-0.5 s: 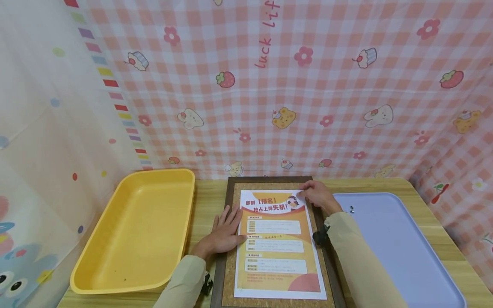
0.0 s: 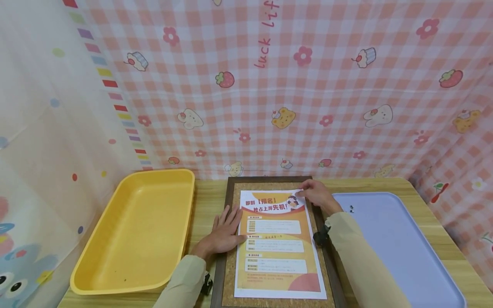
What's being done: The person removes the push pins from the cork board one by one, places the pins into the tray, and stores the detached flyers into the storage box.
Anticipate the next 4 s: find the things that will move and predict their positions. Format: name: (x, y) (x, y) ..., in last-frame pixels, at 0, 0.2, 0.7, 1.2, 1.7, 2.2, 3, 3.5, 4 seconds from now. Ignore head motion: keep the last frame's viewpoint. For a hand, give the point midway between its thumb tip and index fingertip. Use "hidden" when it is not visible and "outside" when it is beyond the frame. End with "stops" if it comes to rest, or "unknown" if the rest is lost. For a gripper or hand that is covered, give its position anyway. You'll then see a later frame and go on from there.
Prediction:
orange and white printed flyer: (276, 240) (276, 240) (276, 240) (276, 240) (276, 240) (276, 240) (273, 239) (269, 234) (270, 232)
right hand: (294, 189) (293, 189) (292, 191) (293, 191) (292, 191) (292, 189) (294, 208) (292, 202) (295, 200)

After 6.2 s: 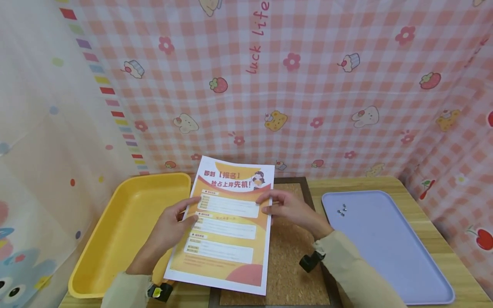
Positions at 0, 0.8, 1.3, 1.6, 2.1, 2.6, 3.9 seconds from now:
orange and white printed flyer: (227, 223) (198, 218) (179, 221) (166, 222) (150, 226) (141, 229) (134, 231)
left hand: (201, 204) (174, 202) (156, 205) (144, 208) (128, 211) (121, 212) (115, 215)
right hand: (257, 204) (230, 198) (213, 200) (201, 201) (187, 206) (181, 210) (169, 217)

